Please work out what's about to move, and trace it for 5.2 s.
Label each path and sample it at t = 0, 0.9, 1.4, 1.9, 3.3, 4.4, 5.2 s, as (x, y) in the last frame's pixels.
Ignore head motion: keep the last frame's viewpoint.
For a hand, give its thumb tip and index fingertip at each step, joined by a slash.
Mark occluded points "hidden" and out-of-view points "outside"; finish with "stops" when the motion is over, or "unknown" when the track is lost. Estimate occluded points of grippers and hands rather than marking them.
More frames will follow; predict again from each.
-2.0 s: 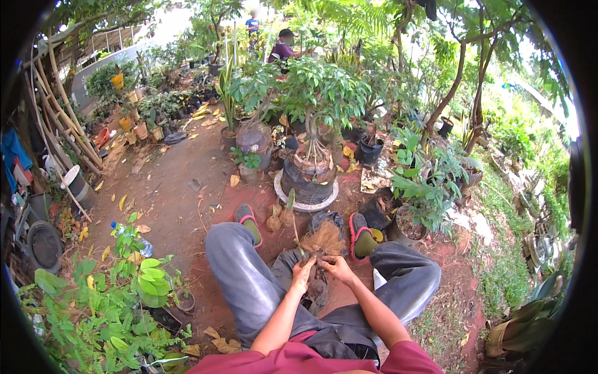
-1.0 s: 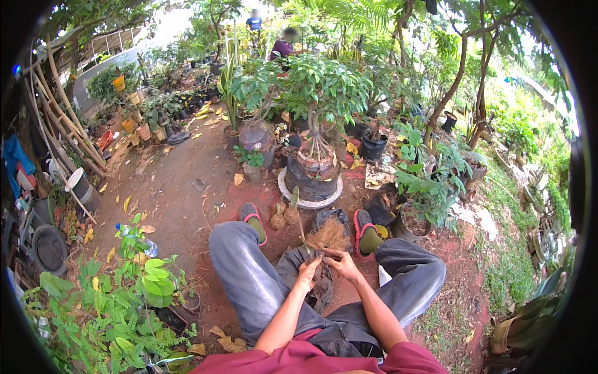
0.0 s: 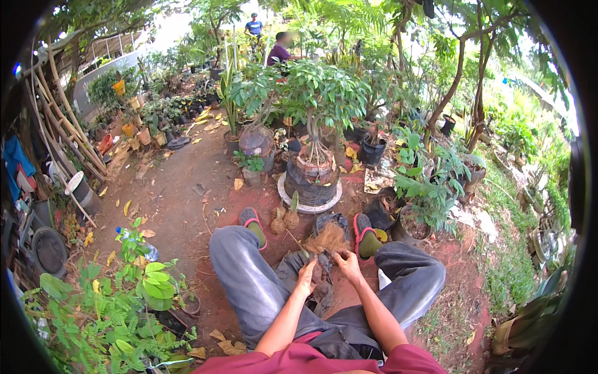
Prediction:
left hand: (314, 257)/(320, 262) (309, 260)/(314, 260) (318, 260)/(324, 259) (315, 257)/(331, 264) (310, 256)/(316, 264) stops
right hand: (333, 255)/(334, 253) (326, 261)/(327, 257) (322, 261)/(322, 253) (324, 263)/(330, 261) (336, 252)/(333, 251) (327, 260)/(326, 263) (339, 251)/(332, 253)

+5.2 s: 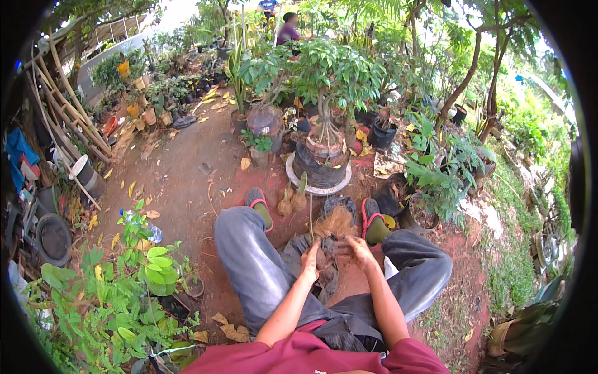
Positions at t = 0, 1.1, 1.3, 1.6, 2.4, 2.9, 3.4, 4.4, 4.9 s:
plant cutting with a brown soil ball: (316, 256) (302, 249) (303, 249) (302, 252) (320, 247) (311, 248) (300, 248) (297, 258) (313, 252)
left hand: (318, 239)/(325, 245) (308, 233)/(308, 237) (306, 234)/(306, 239) (310, 236)/(309, 243) (326, 239)/(322, 239) (317, 236)/(314, 239) (309, 234)/(306, 234) (305, 246)/(304, 253) (325, 241)/(323, 244)
right hand: (347, 237)/(339, 238) (310, 265)/(319, 267) (316, 263)/(323, 266) (325, 250)/(326, 256) (332, 244)/(331, 249) (327, 243)/(332, 245) (332, 243)/(337, 241) (342, 240)/(342, 241) (335, 245)/(334, 243)

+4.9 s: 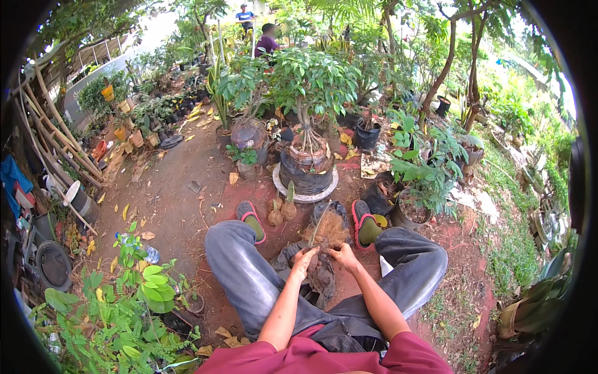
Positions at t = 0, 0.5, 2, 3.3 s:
right hand: (328, 249)/(327, 248) (331, 249)/(332, 246) (321, 258)/(317, 254) (318, 257)/(318, 253)

